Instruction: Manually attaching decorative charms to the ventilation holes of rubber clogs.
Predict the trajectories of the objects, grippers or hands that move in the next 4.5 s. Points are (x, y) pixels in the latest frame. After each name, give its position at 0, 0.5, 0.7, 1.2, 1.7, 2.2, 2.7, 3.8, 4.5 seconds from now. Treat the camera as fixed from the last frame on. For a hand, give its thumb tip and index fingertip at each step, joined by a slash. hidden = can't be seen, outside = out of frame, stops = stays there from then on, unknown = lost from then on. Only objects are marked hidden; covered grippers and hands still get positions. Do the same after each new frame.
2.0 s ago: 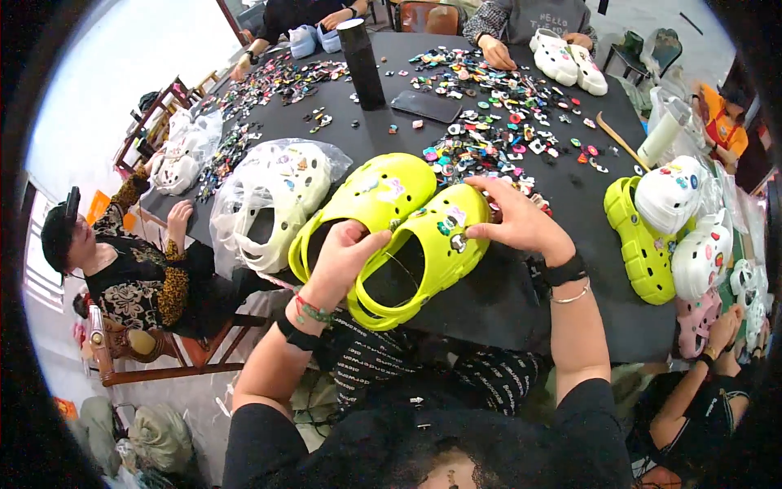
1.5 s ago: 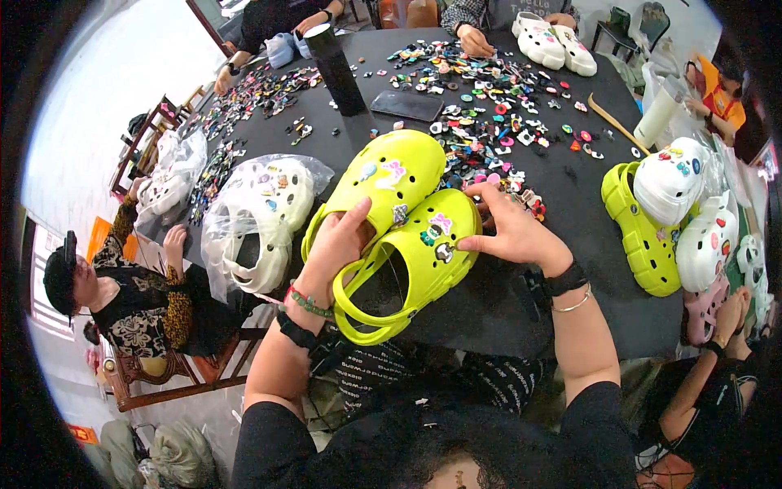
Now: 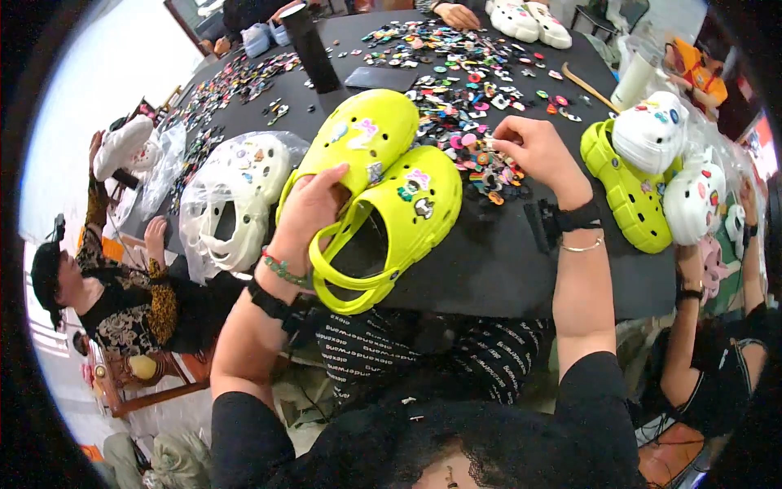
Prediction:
lime green clog: (352, 149) (380, 131) (380, 134) (376, 135) (381, 133) (381, 134) (376, 136) (375, 140) (371, 141)
left hand: (344, 164)/(360, 152) (374, 146)/(388, 134) (382, 139)/(391, 129) (382, 146)/(393, 140) (377, 146)/(390, 141) (377, 145)/(388, 136) (385, 148)/(397, 140) (386, 157)/(398, 147) (387, 160)/(395, 156)
right hand: (497, 146)/(500, 140) (478, 164)/(484, 152) (480, 165)/(487, 153) (501, 149)/(506, 144) (512, 147)/(508, 142) (499, 174)/(502, 164) (469, 132)/(467, 123) (427, 143)/(419, 78) (424, 143)/(414, 87)

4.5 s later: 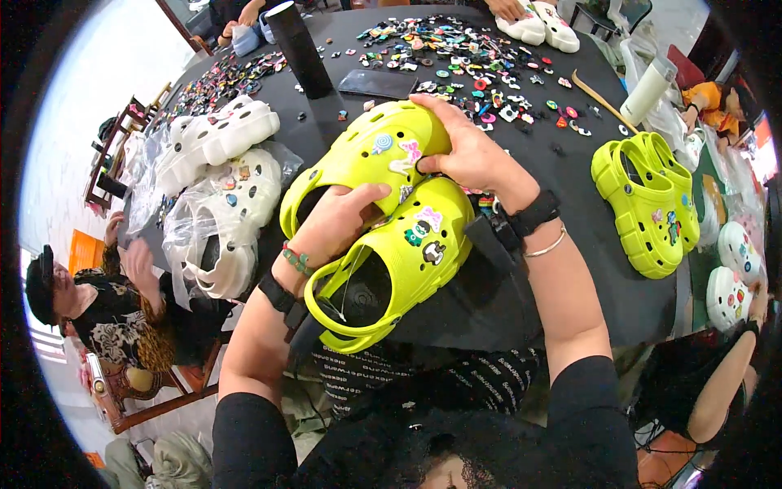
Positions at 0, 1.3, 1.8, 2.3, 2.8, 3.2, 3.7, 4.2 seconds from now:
lime green clog: (367, 161) (364, 173) (357, 181) (350, 194) stops
lime green clog: (393, 259) (393, 259) (393, 259) (393, 259) (404, 259) (405, 255) (408, 259) (408, 277)
red cherry charm: hidden hidden hidden hidden (534, 178) (481, 202) (483, 217) (469, 253)
black shoe charm: (419, 165) (385, 150) (380, 158) (388, 164) stops
left hand: (385, 186)/(394, 179) (328, 142)/(365, 151) (317, 175)/(332, 179) (349, 270)/(347, 259) (377, 229)/(404, 220) (413, 226)/(427, 206) (438, 261)/(439, 231) (463, 292)/(459, 260)
right hand: (425, 163)/(415, 100) (536, 187)/(543, 177) (528, 184)/(530, 176) (530, 200)/(531, 185) (534, 183)/(531, 176) (486, 194)/(475, 191) (491, 205)/(484, 206) (477, 244)/(482, 234)

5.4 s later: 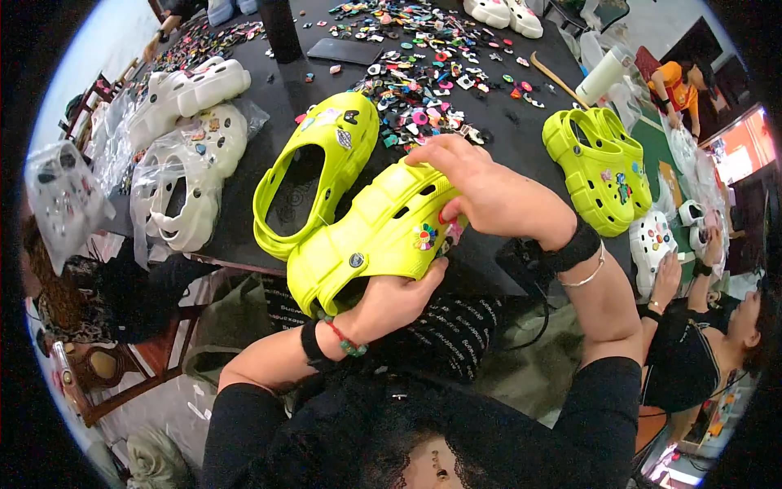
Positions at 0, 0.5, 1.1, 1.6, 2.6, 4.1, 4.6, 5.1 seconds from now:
lime green clog: (315, 169) (315, 169) (315, 169) (315, 169) (315, 169) (320, 161) (328, 160) (606, 95)
lime green clog: (376, 235) (383, 231) (376, 228) (392, 228) (372, 220) (386, 219) (389, 234) (640, 159)
red cherry charm: (451, 220) (454, 218) (442, 211) (409, 177) (388, 157) hidden hidden hidden
left hand: (447, 264)/(439, 226) (447, 256)/(442, 219) (447, 253)/(442, 212) (369, 189)/(414, 185) (271, 260)/(280, 229) (229, 206)/(222, 182) (254, 207)/(250, 188) unknown
right hand: (452, 208)/(415, 159) (446, 220)/(422, 159) (443, 209)/(428, 155) (452, 181)/(439, 146) (346, 239)/(322, 211) (332, 189)/(313, 180) (396, 163)/(396, 157) (656, 113)/(652, 110)

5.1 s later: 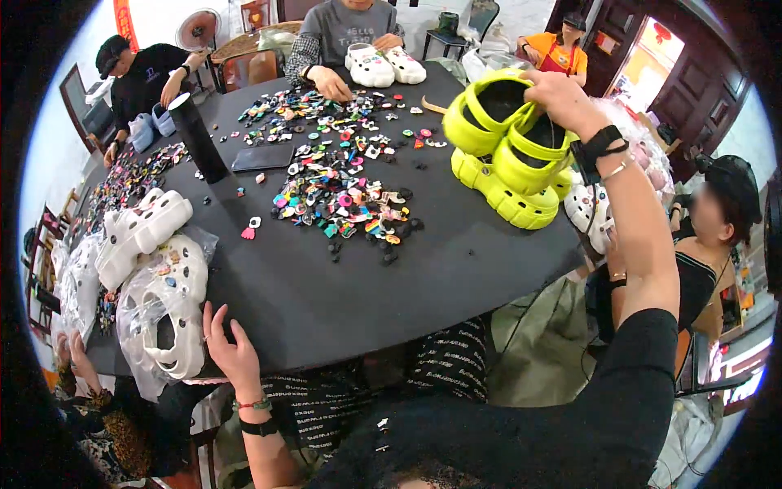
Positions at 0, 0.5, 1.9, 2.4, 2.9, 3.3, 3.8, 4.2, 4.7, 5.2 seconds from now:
lime green clog: (489, 110) (496, 123) stops
white clog with red cross charm: (137, 312) (137, 312) (137, 312) (137, 312) (169, 319) (168, 334) (181, 359) (187, 351) (279, 361) (288, 356)
white clog with purple heart charm: (175, 306) (175, 306) (175, 306) (175, 306) (225, 287) (215, 290) (215, 297) (220, 295) (315, 284) (326, 285)
clear plastic bag: (161, 312) (161, 312) (161, 312) (172, 311) (204, 308) (207, 312) (221, 326) (225, 320) (294, 312) (300, 310)
pair of chunky white clogs: (142, 232) (142, 232) (142, 232) (142, 232) (142, 232) (142, 232) (141, 255) (147, 253) (158, 275) (157, 276)
right hand: (537, 102)/(533, 101) (550, 127)/(525, 111) (328, 247)/(318, 250) (320, 274)/(312, 277) (322, 315)/(306, 316) (270, 358)/(245, 335) (245, 358)/(211, 354) (247, 347)/(224, 351) (395, 328)/(374, 334) (385, 334)/(347, 339)

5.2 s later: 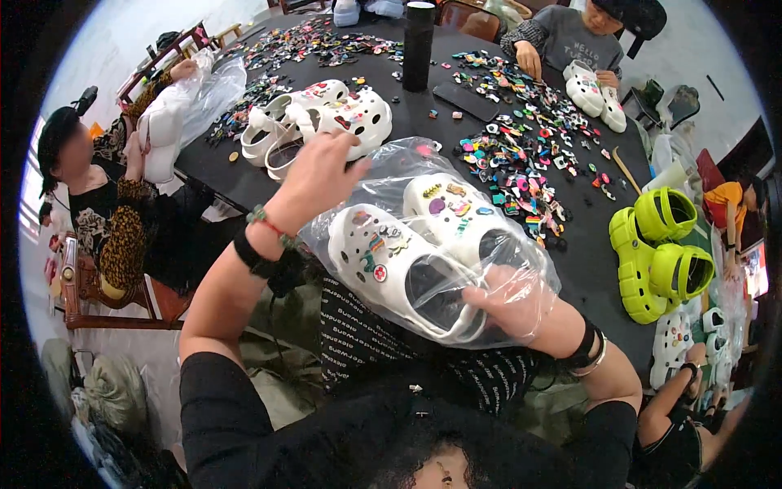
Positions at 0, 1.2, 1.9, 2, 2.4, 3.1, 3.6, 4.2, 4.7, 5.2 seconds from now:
white clog with red cross charm: (401, 271) (527, 265) (427, 215) (430, 212) (430, 212) (430, 212) (430, 212) (423, 209) (428, 187) (430, 188)
white clog with purple heart charm: (474, 238) (587, 235) (501, 243) (499, 246) (499, 246) (499, 246) (499, 246) (496, 248) (469, 250) (448, 258)
clear plastic bag: (428, 242) (285, 127) (224, 176) (230, 210) (347, 313) (761, 234) (694, 202) (705, 240) (712, 296) (712, 296)
left hand: (363, 163)/(353, 148) (163, 86)/(165, 86) (109, 189)/(101, 158) (124, 152)/(116, 116) (577, 202)/(523, 75) (419, 230)/(441, 205) (420, 268)/(426, 225) (448, 277)/(466, 223) (417, 244)/(440, 220) (389, 240)/(409, 217)
right hand: (485, 313)/(458, 293) (611, 283)/(625, 292) (437, 254)/(440, 228) (427, 275)/(439, 204) (384, 367)/(387, 230) unknown

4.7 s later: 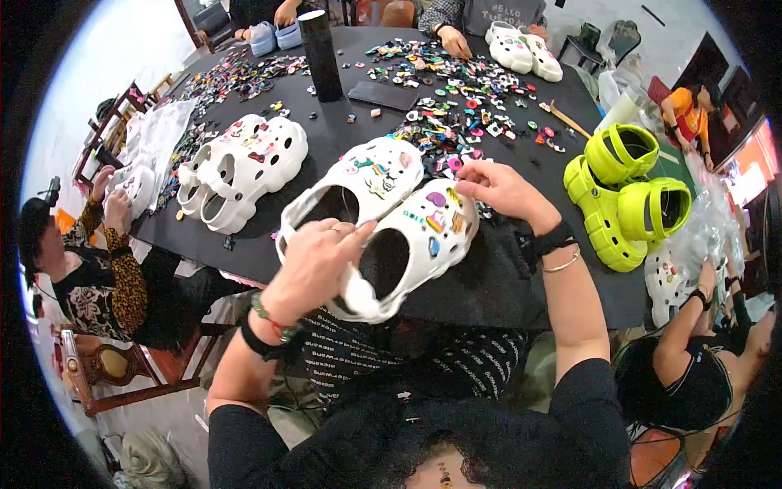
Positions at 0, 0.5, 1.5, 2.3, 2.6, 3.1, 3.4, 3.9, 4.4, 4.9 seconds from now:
white clog with red cross charm: (354, 196) (358, 195) (362, 199) (365, 168) (369, 164) (370, 160) stops
white clog with purple heart charm: (413, 247) (387, 262) (406, 251) stops
left hand: (357, 255)/(372, 226) (329, 257)/(342, 230) (355, 173)/(373, 187) (369, 160)/(380, 153) (358, 155)/(374, 145) (357, 154)/(373, 143) (351, 153)/(366, 143) (352, 156)/(368, 145) (368, 171)/(381, 162) (373, 169)/(387, 160)
right hand: (460, 182)/(460, 176) (431, 173)/(432, 166) (403, 193)/(406, 177) (417, 175)/(424, 153) (423, 152)/(432, 135) (415, 156)/(431, 146) (432, 140)/(458, 134) (395, 177)/(420, 165) (398, 183)/(423, 161) (412, 179)/(427, 157)

